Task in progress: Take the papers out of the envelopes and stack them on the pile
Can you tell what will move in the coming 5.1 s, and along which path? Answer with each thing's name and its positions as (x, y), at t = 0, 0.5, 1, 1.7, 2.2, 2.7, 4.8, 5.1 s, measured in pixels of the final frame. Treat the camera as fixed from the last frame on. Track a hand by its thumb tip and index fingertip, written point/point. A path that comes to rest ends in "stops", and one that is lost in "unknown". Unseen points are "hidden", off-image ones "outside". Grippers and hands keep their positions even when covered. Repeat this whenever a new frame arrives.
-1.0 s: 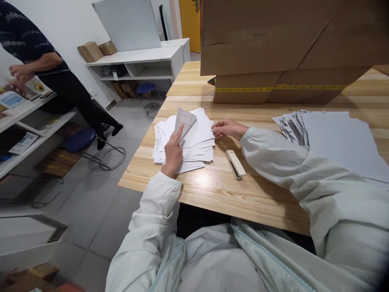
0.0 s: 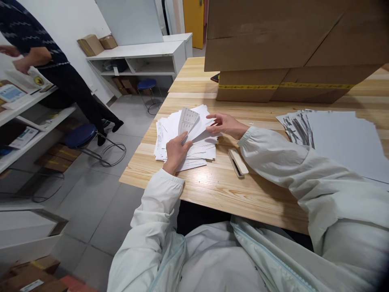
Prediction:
white printed sheet: (190, 123) (190, 122) (190, 123) (190, 123) (190, 123) (190, 123) (258, 185) (229, 194)
white printed sheet: (203, 124) (202, 124) (202, 124) (201, 125) (201, 125) (200, 126) (201, 188) (187, 173)
left hand: (190, 142)/(187, 132) (190, 140)/(187, 132) (189, 139)/(187, 133) (189, 139)/(187, 133) (190, 140)/(187, 132) (190, 140)/(187, 133) (189, 182)/(196, 173) (199, 185)/(203, 173)
right hand: (206, 129)/(206, 119) (204, 129)/(204, 124) (205, 131)/(203, 122) (203, 133)/(202, 121) (202, 132)/(201, 122) (204, 132)/(201, 123) (262, 172)/(259, 176) (249, 181)/(251, 179)

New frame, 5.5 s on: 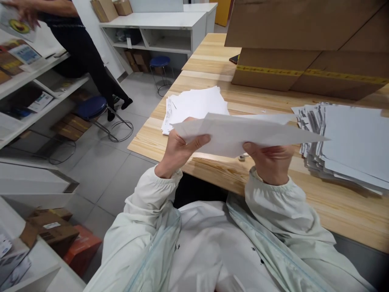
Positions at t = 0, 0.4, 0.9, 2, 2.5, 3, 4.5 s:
white printed sheet: (237, 135) (231, 142) (231, 144) (231, 145) (266, 195) (269, 189) (269, 203)
left hand: (212, 136)/(206, 130) (220, 139)/(211, 129) (219, 140)/(212, 134) (214, 139)/(209, 135) (259, 204)/(263, 200) (255, 193)/(261, 183) (250, 188)/(258, 178)
right hand: (242, 143)/(247, 147) (233, 144)/(237, 138) (233, 145)/(239, 139) (241, 146)/(241, 146) (283, 181)/(277, 182) (284, 169)/(282, 177) (224, 131)/(221, 126)

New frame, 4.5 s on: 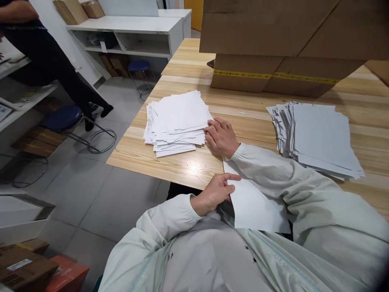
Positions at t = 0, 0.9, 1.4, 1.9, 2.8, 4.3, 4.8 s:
white printed sheet: (255, 203) (311, 141) (312, 138) (313, 135) stops
white printed sheet: (182, 111) (182, 111) (182, 111) (183, 106) (182, 105) (181, 169) (176, 176)
left hand: (237, 191)/(243, 180) (242, 165)/(255, 158) (178, 131)/(181, 121) (175, 121)/(178, 119) unknown
right hand: (207, 135)/(205, 131) (311, 156)/(309, 160) unknown

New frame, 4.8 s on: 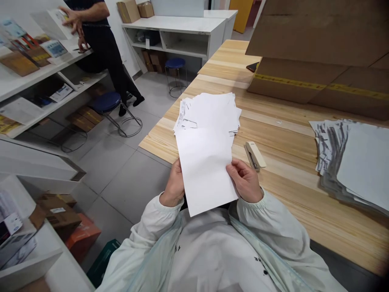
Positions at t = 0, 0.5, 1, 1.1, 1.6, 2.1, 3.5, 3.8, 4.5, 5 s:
white printed sheet: (207, 169) (266, 158) (282, 147) (221, 164) (230, 152) (234, 156) (288, 206) (286, 203) (272, 207) (267, 209)
white printed sheet: (196, 164) (195, 159) (204, 162) (185, 151) hidden hidden hidden hidden hidden hidden
left hand: (206, 169)/(197, 162) (188, 158)/(188, 154) (187, 155)/(192, 154) (187, 156)/(195, 155) (202, 162)/(210, 162) (212, 157)/(212, 154) (268, 206)/(280, 200) (264, 197)/(275, 188) (254, 190)/(261, 181) (247, 188)/(258, 182)
right hand: (227, 165)/(224, 163) (283, 162)/(283, 163) (261, 161)/(259, 164) (240, 166)/(241, 164) (238, 167)/(243, 157) (237, 163)/(239, 158) unknown

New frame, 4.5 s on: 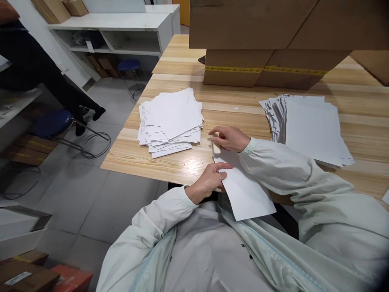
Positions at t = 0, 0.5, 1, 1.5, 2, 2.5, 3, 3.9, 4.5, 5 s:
white printed sheet: (244, 191) (241, 195) (241, 198) (226, 175) (263, 154) (310, 128) stops
white printed sheet: (177, 112) (177, 112) (177, 112) (177, 112) (177, 112) (179, 114) (171, 110) (167, 109) (182, 133) (180, 148)
left hand: (228, 179)/(233, 168) (221, 180)/(230, 170) (221, 182)/(230, 174) (200, 189)/(215, 191) (174, 133)/(178, 128) (172, 135)/(172, 131) (158, 126)/(156, 111) (156, 131)/(162, 119) (159, 172)/(175, 164) (174, 182)/(177, 176)
right hand: (213, 138)/(210, 136) (202, 123)/(201, 125) (202, 122)/(199, 116) (250, 187)/(236, 180) unknown

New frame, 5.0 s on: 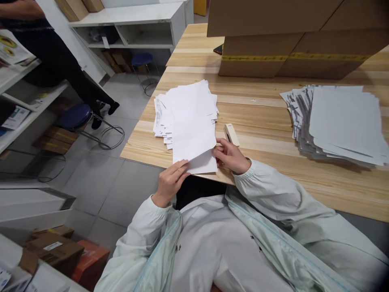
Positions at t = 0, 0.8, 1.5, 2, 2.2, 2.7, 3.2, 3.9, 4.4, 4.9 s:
white printed sheet: (194, 140) (193, 142) (195, 145) (150, 123) (84, 125) (184, 144) (208, 164) (198, 176) (211, 188) (315, 150)
white printed sheet: hidden hidden hidden hidden hidden hidden (219, 198) (206, 178) (196, 161) (192, 175)
white paper sheet: (205, 165) (203, 165) (205, 163) (194, 143) (178, 87) (188, 107) stops
left hand: (188, 172)/(191, 167) (188, 172)/(189, 166) (182, 164)/(183, 167) (142, 163)/(139, 164) (111, 163)/(109, 168) (169, 180)/(173, 179) (198, 201)/(203, 201) (173, 176)/(181, 173) (168, 178)/(189, 176) (174, 172)/(183, 168)
right hand: (209, 152)/(208, 143) (208, 151)/(209, 153) (208, 155)/(207, 144) (211, 141)/(200, 122) (205, 111)/(197, 96) (211, 131)/(202, 132) unknown

